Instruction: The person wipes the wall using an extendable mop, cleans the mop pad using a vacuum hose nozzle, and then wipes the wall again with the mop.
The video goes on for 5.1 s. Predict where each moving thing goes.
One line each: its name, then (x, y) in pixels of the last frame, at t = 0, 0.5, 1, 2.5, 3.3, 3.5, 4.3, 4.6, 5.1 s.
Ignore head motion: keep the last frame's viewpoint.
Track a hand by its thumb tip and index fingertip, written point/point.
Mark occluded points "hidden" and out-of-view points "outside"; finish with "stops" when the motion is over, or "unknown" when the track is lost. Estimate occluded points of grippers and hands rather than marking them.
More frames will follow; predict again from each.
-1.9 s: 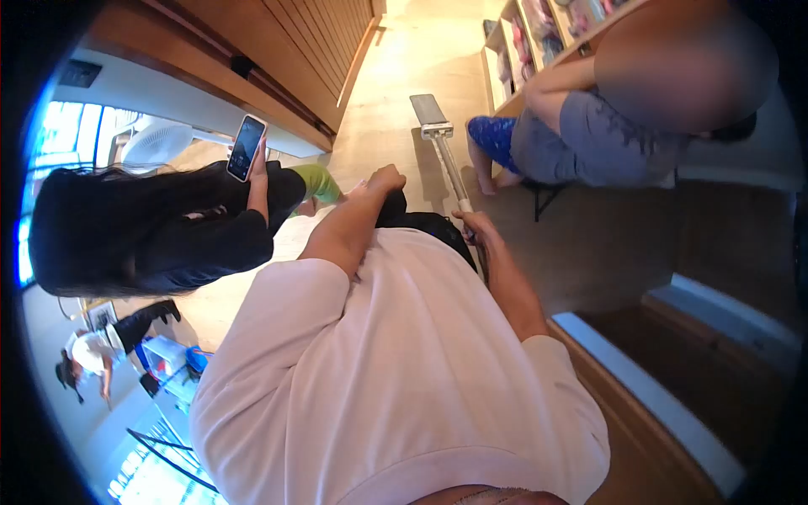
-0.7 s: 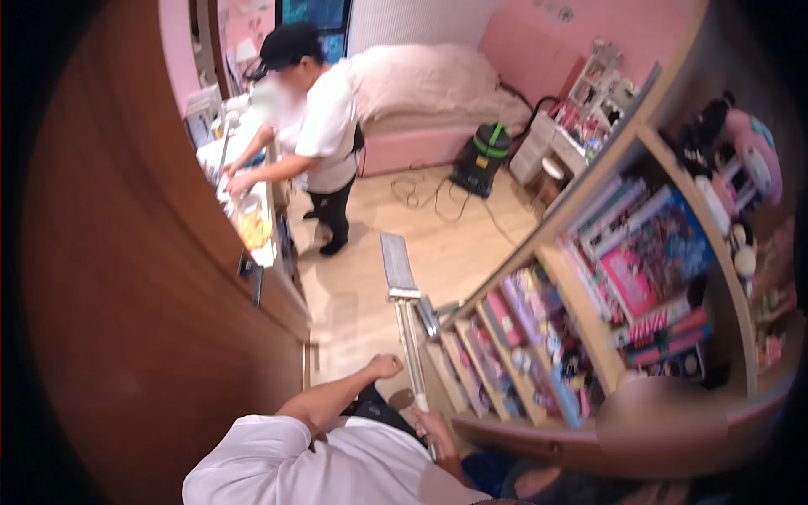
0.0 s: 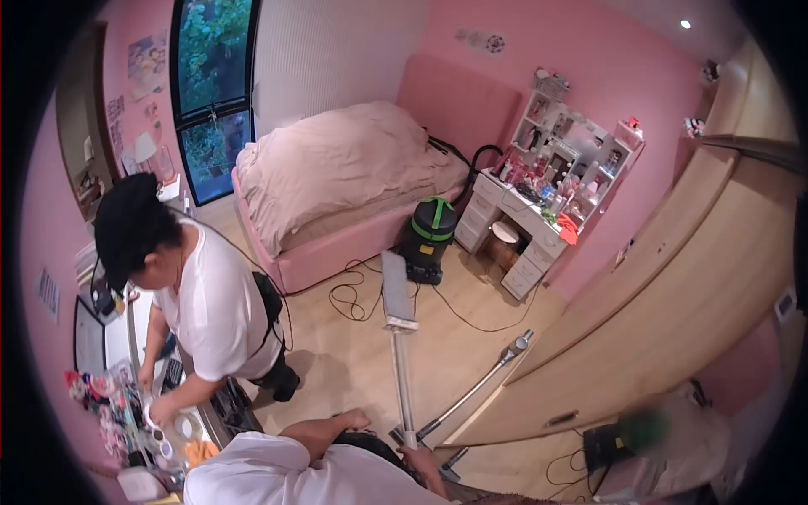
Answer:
extendable flat mop with grey pad: (407, 423) (434, 311) (452, 221) (438, 175) (473, 194) (483, 182) (505, 170) (505, 161) (505, 159)
black and green canister vacuum with hose: (428, 236) (428, 236) (428, 236) (428, 236) (428, 236) (428, 236) (426, 238) (420, 247) (420, 261)
left hand: (372, 423)/(366, 427) (436, 275)/(451, 289) (453, 188)/(458, 202) (456, 157)/(454, 164) (473, 164)/(475, 169) (482, 153)/(482, 158) (448, 200)/(436, 198) (446, 209)/(436, 211) (443, 219)/(435, 222)
right hand: (399, 449)/(403, 456) (419, 344)/(422, 350) (448, 262)/(453, 272) (468, 250)/(474, 256) (509, 244)/(508, 244) (504, 224)/(506, 225) (512, 190)/(513, 194) (510, 178)/(514, 181) (510, 174)/(513, 175)

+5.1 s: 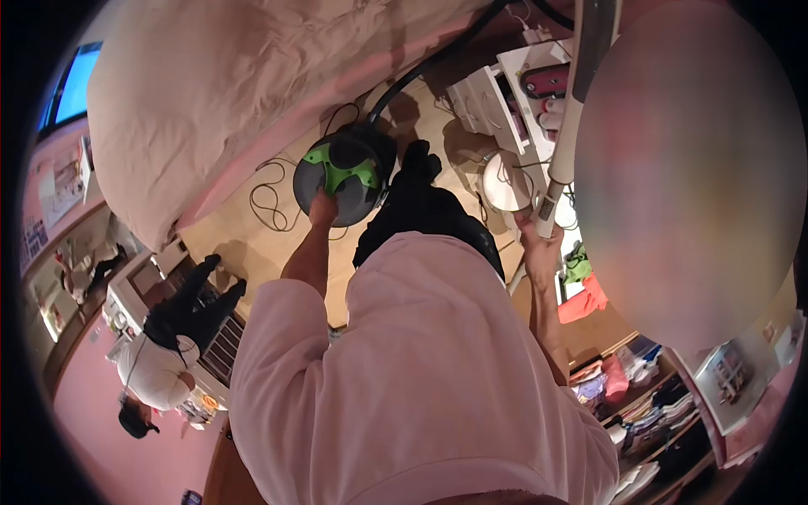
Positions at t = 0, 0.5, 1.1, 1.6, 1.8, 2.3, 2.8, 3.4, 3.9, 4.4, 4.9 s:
extendable flat mop with grey pad: (576, 107) outside hidden hidden hidden hidden hidden hidden hidden hidden hidden
right hand: (519, 217)/(524, 232) (527, 186)/(525, 187) (600, 94)/(606, 89) unknown

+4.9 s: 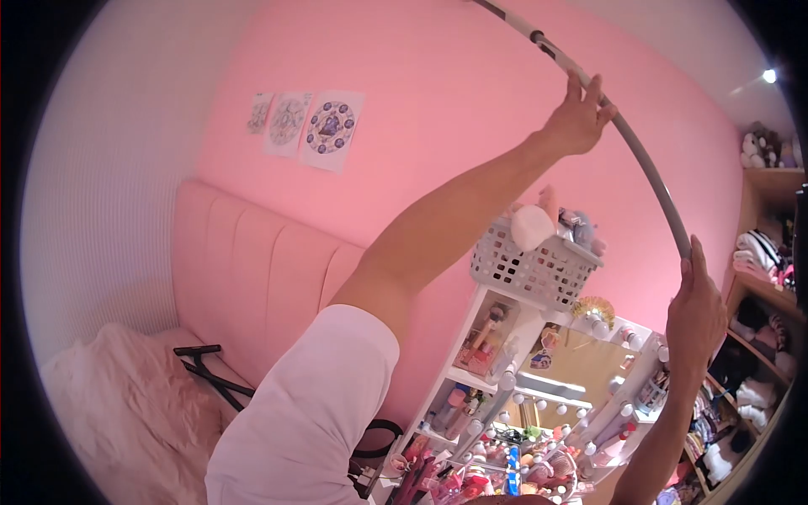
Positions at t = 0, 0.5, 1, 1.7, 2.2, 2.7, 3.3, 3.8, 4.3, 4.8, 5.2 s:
extendable flat mop with grey pad: (555, 53) (655, 108) (715, 164) (740, 204) (706, 175) (657, 127) (597, 95) (506, 39) (339, 45) (272, 58) (245, 69)
left hand: (612, 111)/(590, 75) (694, 187)/(677, 144) (735, 243)/(726, 206) (748, 308)/(742, 255) (728, 279)/(715, 229) (693, 234)/(672, 179) (650, 221)/(627, 171) (599, 177)/(568, 119) (404, 102)/(355, 65) (323, 106)/(295, 85) (279, 123)/(265, 110)
right hand: (690, 261)/(696, 235) (728, 333)/(734, 315) (740, 373)/(736, 380) (747, 404)/(742, 405) (729, 376)/(725, 380) (706, 339)/(704, 346) (660, 351)/(661, 327) (637, 330)/(632, 307) (449, 330)/(452, 299) (297, 244)/(305, 230) (254, 176)/(259, 175)

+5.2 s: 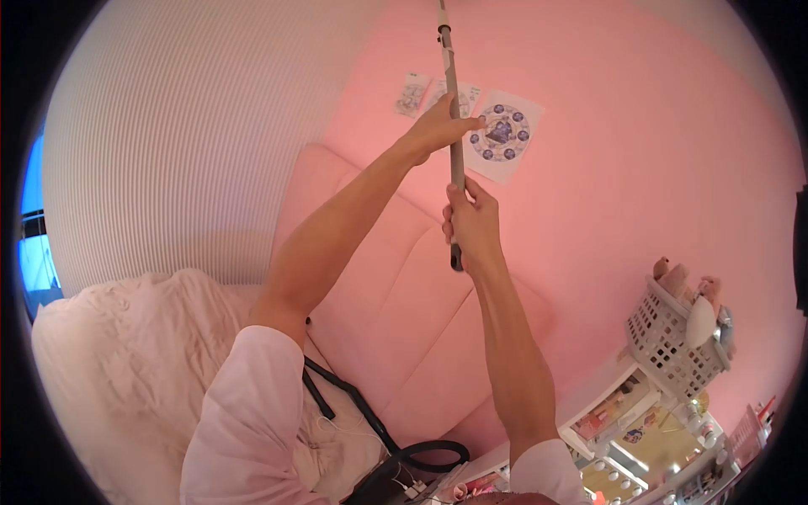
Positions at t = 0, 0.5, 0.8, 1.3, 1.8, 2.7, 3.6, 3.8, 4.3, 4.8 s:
extendable flat mop with grey pad: (447, 42) (418, 35) (424, 39) (473, 44) (556, 64) (536, 49) (572, 104) (554, 86) (542, 92) (575, 147)
left hand: (484, 124)/(456, 98) (432, 117)/(428, 90) (430, 130)/(422, 99) (481, 175)/(463, 128) (548, 244)/(536, 179) (546, 170)/(524, 124) (553, 302)/(541, 231) (547, 271)/(534, 203) (541, 245)/(523, 184) (545, 355)/(541, 287)
right hand: (449, 184)/(448, 180) (416, 118)/(411, 125) (415, 129)/(409, 134) (459, 181)/(454, 177) (538, 260)/(529, 245) (535, 215)/(529, 198) (526, 348)/(537, 323) (535, 323)/(539, 299) (532, 292)/(535, 273) (524, 395)/(539, 375)

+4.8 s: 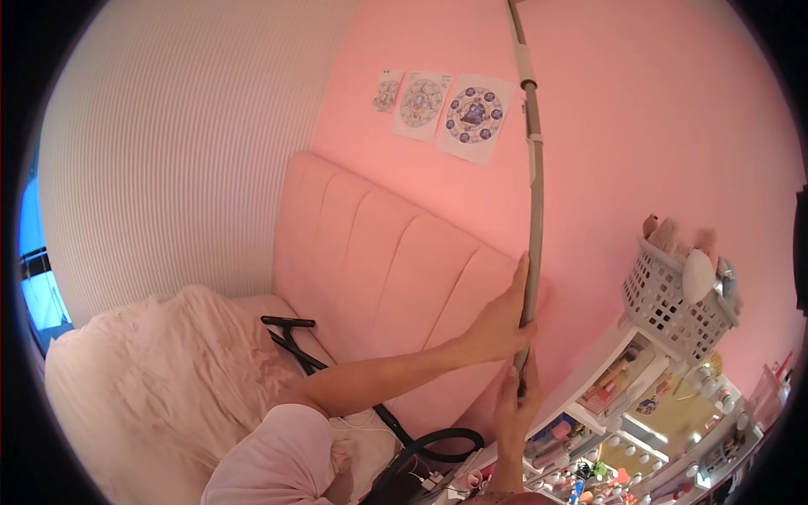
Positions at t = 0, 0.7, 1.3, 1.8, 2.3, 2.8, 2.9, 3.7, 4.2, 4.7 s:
extendable flat mop with grey pad: (532, 110) (495, 59) (459, 119) (401, 62) (349, 56) (344, 51) (344, 54) (338, 68) (340, 84) (334, 108)
left hand: (530, 323)/(518, 254) (527, 238)/(500, 178) (485, 295)/(462, 236) (437, 191)/(408, 145) (373, 142)/(360, 108) (363, 109)/(353, 82) (362, 106)/(354, 84) (348, 125)/(344, 101) (346, 145)/(342, 117) (343, 184)/(335, 153)
right hand: (513, 366)/(528, 345) (514, 295)/(520, 272) (474, 347)/(482, 326) (420, 240)/(410, 230) (364, 165)/(353, 165) (355, 123)/(345, 125) (353, 122)/(343, 126) (342, 137)/(326, 140) (344, 162)/(328, 169) (340, 201)/(322, 206)

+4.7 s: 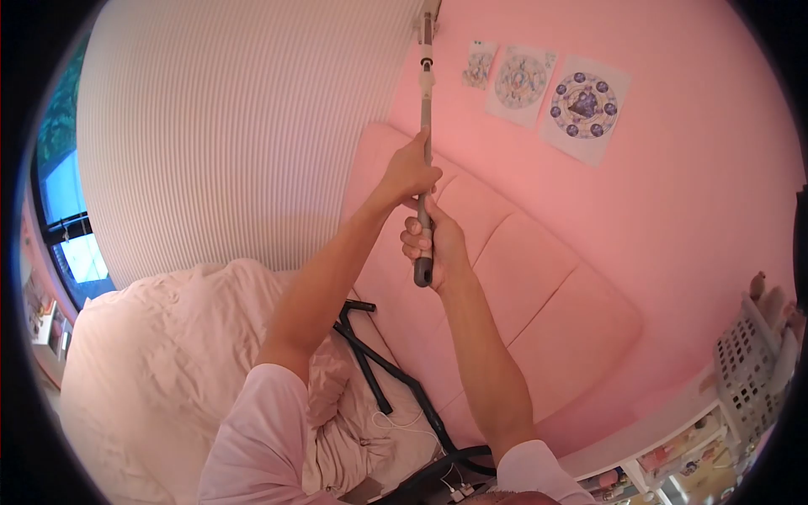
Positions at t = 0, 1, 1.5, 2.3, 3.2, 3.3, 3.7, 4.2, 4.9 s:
extendable flat mop with grey pad: (427, 74) (409, 129) (401, 215) (382, 351) (374, 499) (379, 499) outside outside (347, 492)
left hand: (433, 172)/(423, 131) (426, 249)/(411, 200) (416, 246)/(405, 243) (366, 187)/(356, 199) (379, 423)/(376, 430) (399, 457)/(393, 460) outside outside/(367, 501) (341, 454)/(339, 456)
right hand: (430, 197)/(406, 200) (420, 283)/(398, 289) (404, 404)/(400, 409) outside outside outside outside outside outside

